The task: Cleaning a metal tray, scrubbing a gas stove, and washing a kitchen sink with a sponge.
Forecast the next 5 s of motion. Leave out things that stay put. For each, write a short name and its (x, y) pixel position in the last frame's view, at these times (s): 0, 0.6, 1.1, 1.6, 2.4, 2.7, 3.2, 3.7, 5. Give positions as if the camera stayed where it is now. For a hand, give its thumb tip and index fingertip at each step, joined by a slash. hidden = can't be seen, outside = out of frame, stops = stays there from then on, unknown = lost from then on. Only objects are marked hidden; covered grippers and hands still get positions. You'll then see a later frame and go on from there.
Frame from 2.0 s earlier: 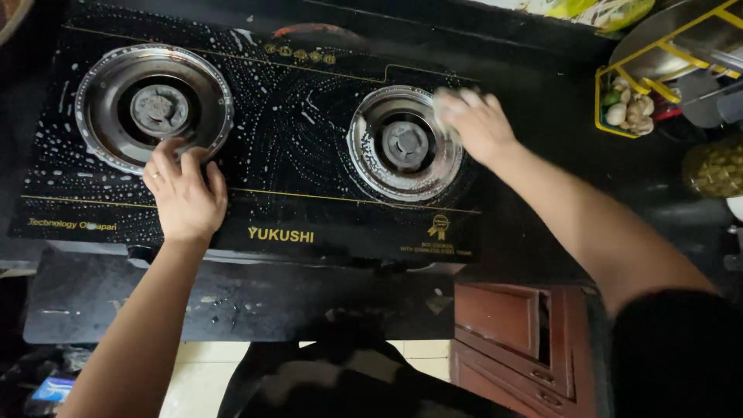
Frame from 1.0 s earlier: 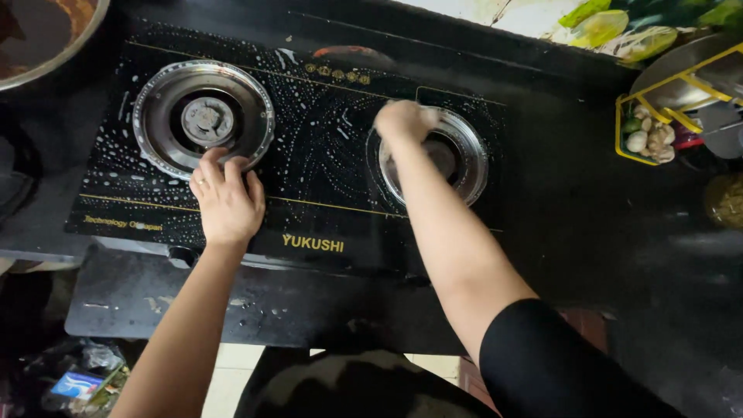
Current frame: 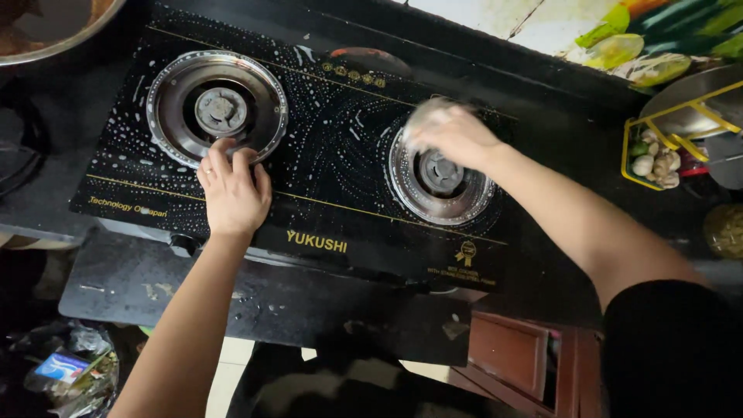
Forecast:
gray-brown mesh scrubbing cloth: (425, 118) (478, 185) (376, 159) (231, 161) (282, 100) (244, 61) (172, 135) (243, 159) (272, 109)
left hand: (262, 170)/(252, 158) (261, 171)/(251, 159) (241, 167)/(233, 153) (127, 145)/(116, 137) (109, 147)/(97, 141) (101, 146)/(91, 139) (104, 146)/(96, 144) (101, 144)/(93, 144) (96, 148)/(88, 148)
right hand: (427, 141)/(416, 144) (465, 193)/(477, 192) (372, 160)/(382, 137) (227, 187)/(217, 162) (280, 113)/(279, 112) (250, 82)/(244, 79) (164, 147)/(159, 134) (233, 158)/(230, 147) (262, 128)/(268, 116)

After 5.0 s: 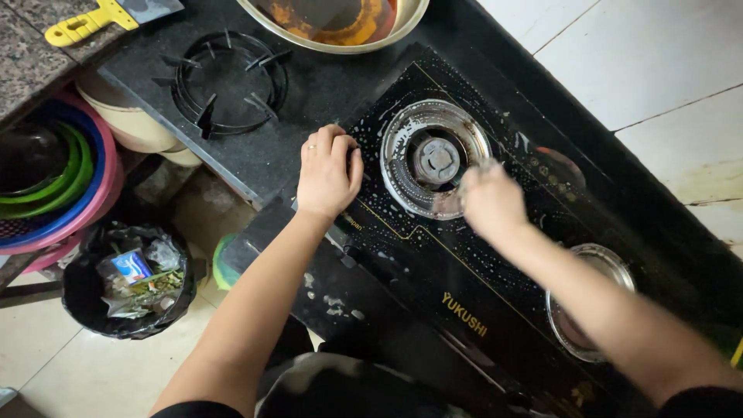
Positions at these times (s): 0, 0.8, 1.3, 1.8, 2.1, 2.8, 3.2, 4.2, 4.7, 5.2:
gray-brown mesh scrubbing cloth: (481, 174) (409, 205) (380, 184) (470, 81) (562, 170) (654, 309) (601, 373) (521, 342) outside outside
left hand: (358, 152)/(352, 149) (356, 147)/(353, 144) (354, 144)/(351, 144) (353, 142)/(350, 144) (351, 145)/(347, 147) (357, 142)/(356, 138) (358, 145)/(360, 143) (288, 223)/(292, 217) (298, 346)/(310, 342) outside
right hand: (463, 185)/(471, 177) (404, 211)/(406, 187) (364, 216)/(361, 185) (427, 91)/(435, 81) (531, 167)/(541, 161) (654, 297)/(652, 295) (582, 366)/(603, 362) (491, 349)/(507, 333) outside outside

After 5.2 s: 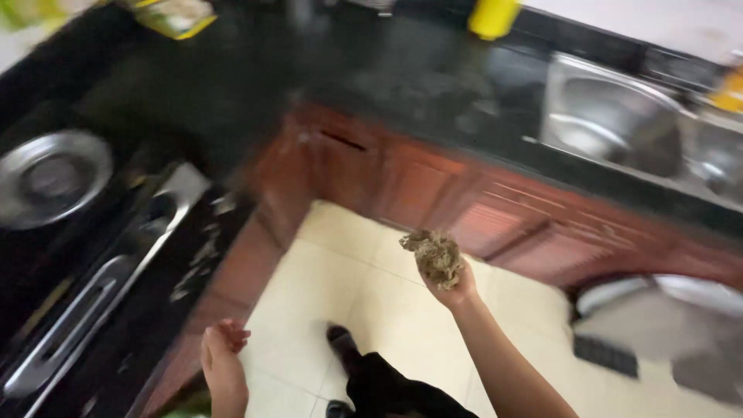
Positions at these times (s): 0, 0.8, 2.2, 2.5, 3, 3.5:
gray-brown mesh scrubbing cloth: (435, 257) (684, 315) (700, 172) (658, 167) (545, 139) (547, 139)
left hand: (210, 333)/(231, 325) (521, 256)/(528, 260) (578, 127)/(572, 110) (528, 141)/(516, 125) stops
right hand: (448, 248)/(434, 236) (706, 317)/(686, 299) (707, 164)/(697, 165) (656, 170)/(649, 169) (540, 139)/(544, 133) (541, 147)/(544, 141)

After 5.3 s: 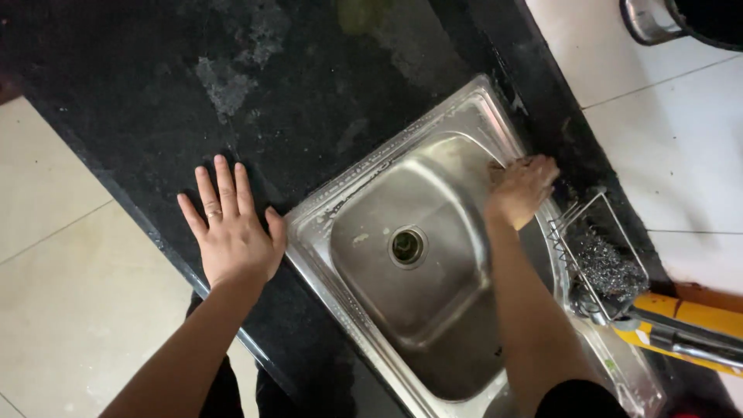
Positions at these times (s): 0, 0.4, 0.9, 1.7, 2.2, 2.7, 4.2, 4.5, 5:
gray-brown mesh scrubbing cloth: (506, 178) (490, 169) (527, 231) (529, 291) (526, 301) (461, 366) outside outside outside
left hand: (271, 215)/(238, 164) (273, 212)/(237, 167) (275, 214)/(240, 168) (279, 209)/(247, 164) (279, 210)/(248, 165) (281, 214)/(250, 168) (424, 398)/(423, 375) (425, 389)/(426, 377) (434, 398)/(426, 376)
right hand: (507, 155)/(535, 145) (497, 169)/(512, 142) (522, 237)/(540, 196) (523, 295)/(560, 274) (527, 297)/(561, 303) (469, 368)/(475, 348) outside outside outside

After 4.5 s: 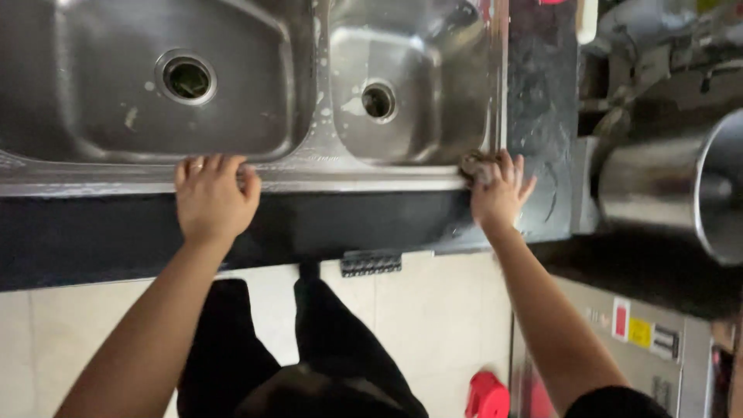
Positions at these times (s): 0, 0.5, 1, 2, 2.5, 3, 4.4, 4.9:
gray-brown mesh scrubbing cloth: (481, 166) (492, 18) (478, 157) outside outside (347, 34) (179, 158) (126, 157)
left hand: (249, 172)/(242, 163) (248, 170)/(239, 163) (244, 179)/(239, 167) (250, 170)/(241, 165) (247, 173)/(240, 166) (244, 179)/(239, 173) outside outside
right hand: (473, 182)/(481, 168) (488, 34)/(484, 16) (480, 159)/(474, 147) outside outside (350, 28)/outside (170, 155)/(173, 152) (83, 155)/(127, 161)

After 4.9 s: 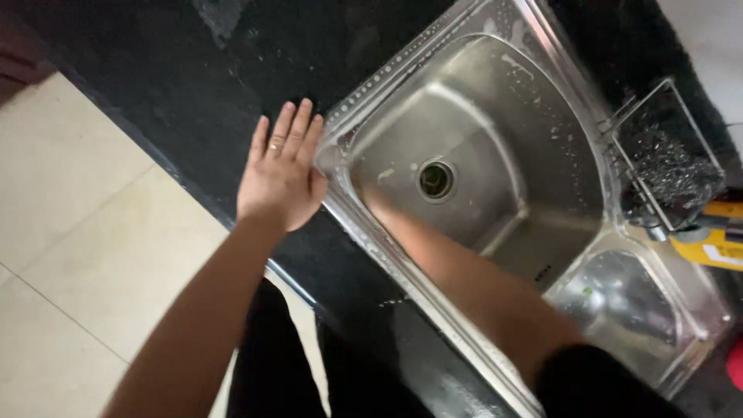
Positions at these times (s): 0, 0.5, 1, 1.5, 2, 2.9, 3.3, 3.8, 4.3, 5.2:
gray-brown mesh scrubbing cloth: (365, 190) (544, 212) (516, 234) (528, 222) (526, 225) (429, 258) (429, 268) (414, 89) (394, 106) (553, 168)
left hand: (314, 172)/(316, 113) (316, 169)/(318, 114) (325, 170)/(321, 116) (325, 163)/(322, 110) (324, 168)/(321, 113) (331, 163)/(328, 112) (326, 167)/(326, 111) (327, 168)/(325, 113) (330, 166)/(325, 108) (319, 174)/(318, 118)
right hand: (351, 173)/(356, 187) (534, 236)/(542, 223) (509, 244)/(513, 245) (513, 230)/(520, 233) (517, 235)/(522, 233) (425, 260)/(418, 257) (425, 267)/(423, 268) (427, 82)/(414, 82) (422, 88)/(417, 88) (564, 185)/(557, 178)

